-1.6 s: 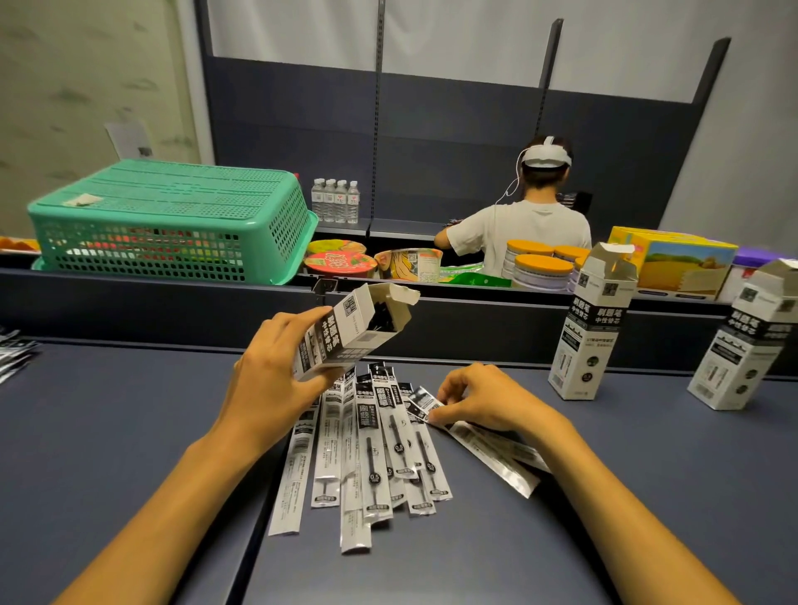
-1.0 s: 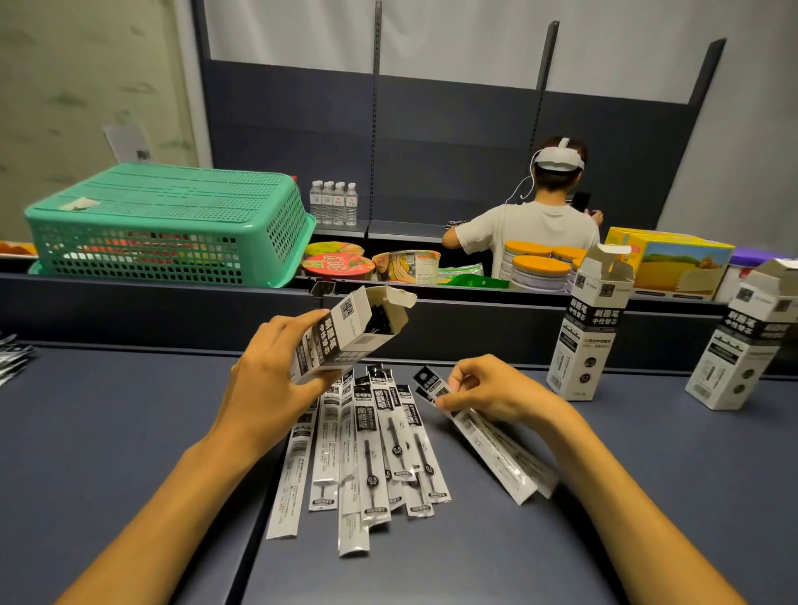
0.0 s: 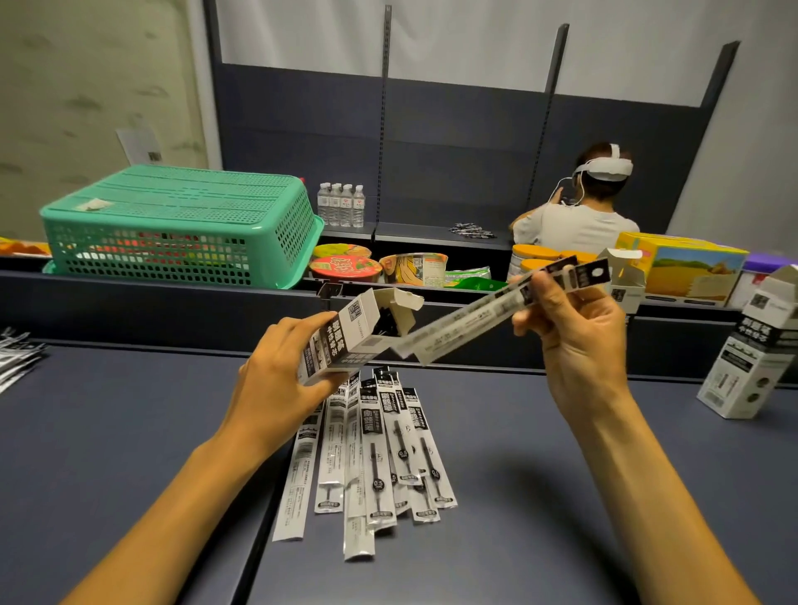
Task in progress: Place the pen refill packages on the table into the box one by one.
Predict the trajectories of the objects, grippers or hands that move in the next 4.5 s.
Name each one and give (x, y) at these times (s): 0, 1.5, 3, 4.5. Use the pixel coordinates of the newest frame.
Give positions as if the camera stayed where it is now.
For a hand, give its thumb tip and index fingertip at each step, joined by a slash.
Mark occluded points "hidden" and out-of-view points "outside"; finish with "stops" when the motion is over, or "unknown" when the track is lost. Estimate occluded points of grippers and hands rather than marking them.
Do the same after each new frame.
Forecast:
bunch of pen refill packages: (501, 308) (423, 314) hidden hidden
bunch of pen refill packages: (399, 434) (399, 434) (400, 435) (442, 383)
right hand: (543, 277)/(533, 275) (430, 319)/(425, 302) (401, 402)/(417, 404) (436, 372)/(432, 376)

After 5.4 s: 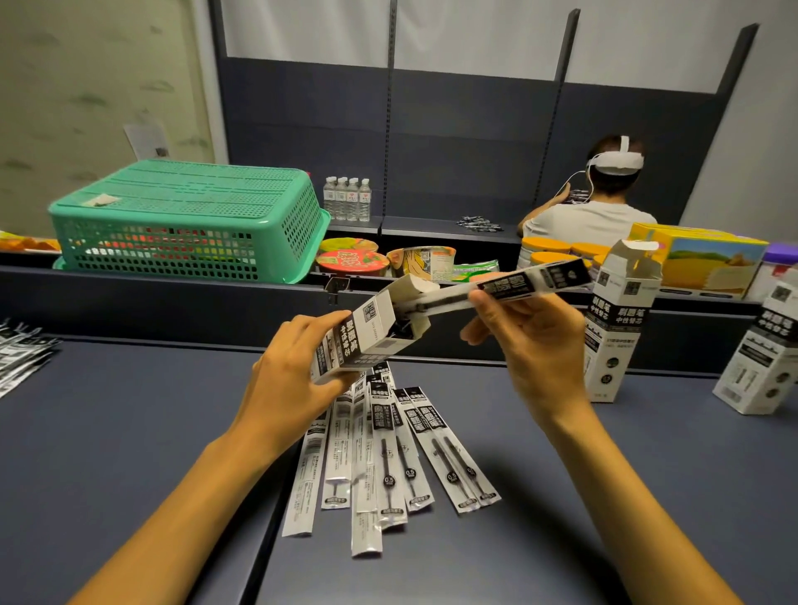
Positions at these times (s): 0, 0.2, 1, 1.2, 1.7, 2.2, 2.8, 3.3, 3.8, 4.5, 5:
bunch of pen refill packages: (496, 288) (469, 295) (430, 323) (413, 330) hidden hidden hidden hidden hidden hidden hidden
bunch of pen refill packages: (446, 450) (446, 450) (446, 450) (446, 450) (446, 450) (446, 450) (450, 454) (451, 443) (459, 433) (456, 384) (467, 340)
right hand: (475, 300)/(473, 294) (442, 315)/(440, 298) (440, 320)/(433, 322) (418, 340)/(405, 331) (423, 339)/(396, 321) (427, 372)/(432, 373) (409, 408)/(461, 410) (424, 420)/(449, 414) (432, 410)/(445, 417) (456, 346)/(449, 363) (484, 310)/(465, 319)

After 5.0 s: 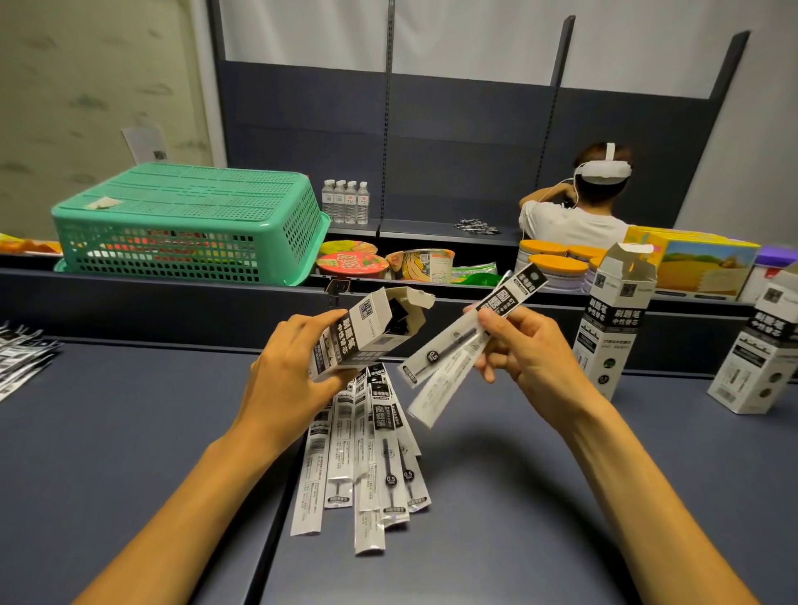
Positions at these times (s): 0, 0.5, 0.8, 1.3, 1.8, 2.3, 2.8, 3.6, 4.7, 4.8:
bunch of pen refill packages: (470, 339) (510, 288) (471, 309) (448, 322) (432, 325) (428, 332) (421, 331) hidden hidden hidden
right hand: (483, 312)/(465, 320) (517, 281)/(502, 280) (457, 315)/(445, 305) (420, 335)/(425, 354) (432, 328)/(422, 325) (419, 336)/(408, 316) (417, 342)/(403, 330) (394, 367)/(384, 347) (414, 344)/(404, 322) (423, 338)/(417, 307)

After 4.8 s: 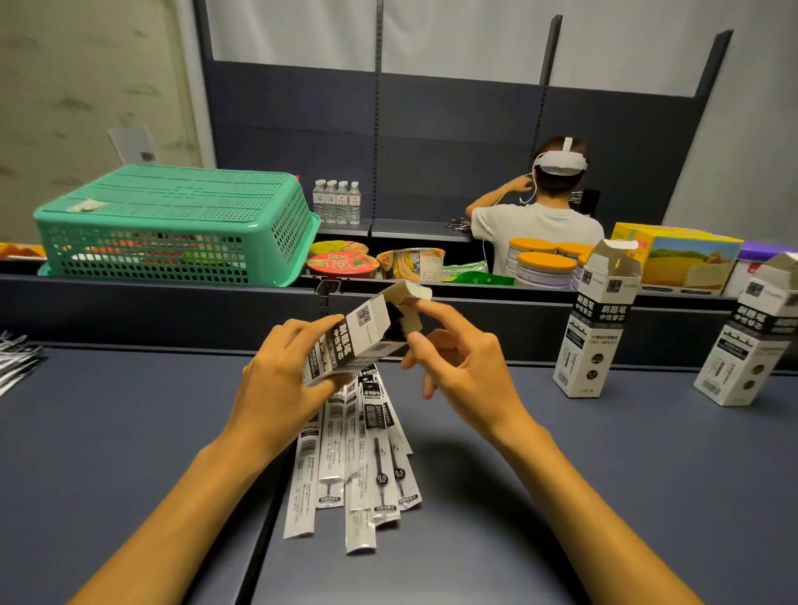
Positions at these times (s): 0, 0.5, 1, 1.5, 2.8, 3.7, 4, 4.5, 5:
bunch of pen refill packages: (380, 454) (380, 454) (380, 454) (379, 454) (395, 446) (405, 424) (403, 420) (435, 367) (482, 285)
right hand: (412, 337)/(405, 306) (428, 331)/(424, 337) (360, 399)/(397, 401) (367, 409)/(407, 416) (372, 403)/(387, 414) (396, 375)/(399, 383) (403, 371)/(400, 379) (460, 326)/(454, 342) (506, 270)/(503, 270)

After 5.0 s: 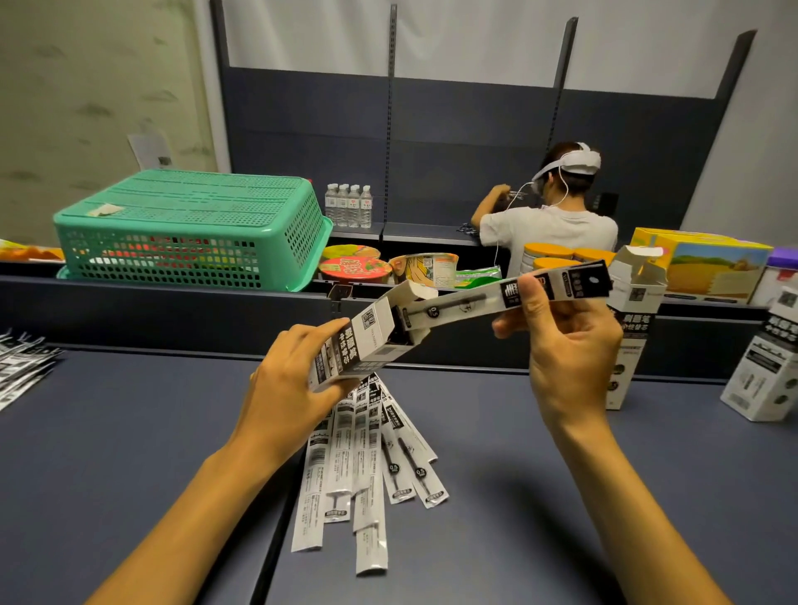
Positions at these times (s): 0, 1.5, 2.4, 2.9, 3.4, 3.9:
bunch of pen refill packages: (505, 296) (422, 340) hidden hidden hidden hidden
bunch of pen refill packages: (365, 453) (365, 453) (365, 453) (369, 455) (386, 426) (405, 402)
right hand: (527, 279)/(524, 279) (411, 342)/(393, 345) (439, 339)/(418, 317) (345, 400)/(392, 412) (376, 388)/(395, 402) (402, 370)/(403, 373)

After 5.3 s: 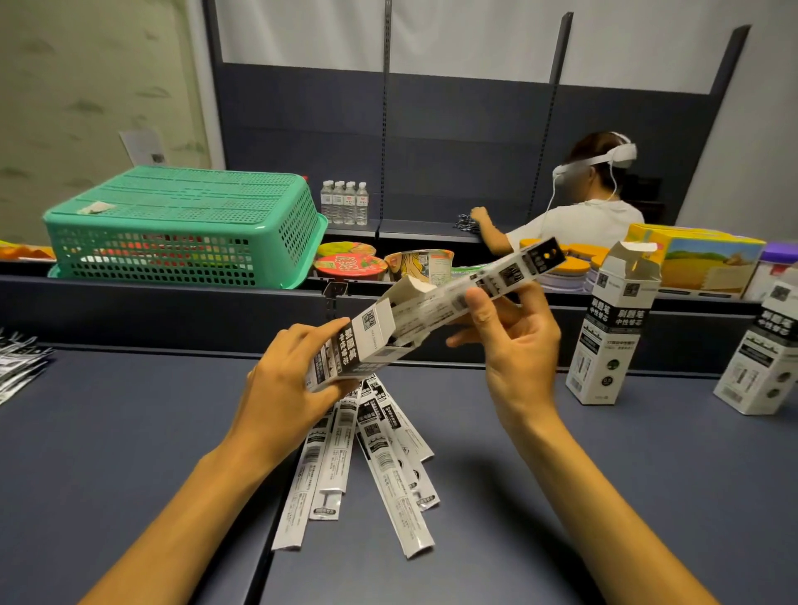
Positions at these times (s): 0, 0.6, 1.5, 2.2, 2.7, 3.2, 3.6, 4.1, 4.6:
bunch of pen refill packages: (471, 292) (427, 331) hidden hidden hidden hidden hidden hidden hidden
bunch of pen refill packages: (391, 483) (391, 483) (391, 483) (391, 483) (391, 483) (390, 487) (402, 471) (422, 417) (471, 330)
right hand: (472, 291)/(482, 273) (400, 356)/(394, 354) (400, 353)/(380, 368) (409, 346)/(399, 333) (417, 342)/(419, 345) (356, 450)/(398, 435) (376, 449)/(408, 449) (412, 384)/(413, 392) (470, 311)/(467, 297)

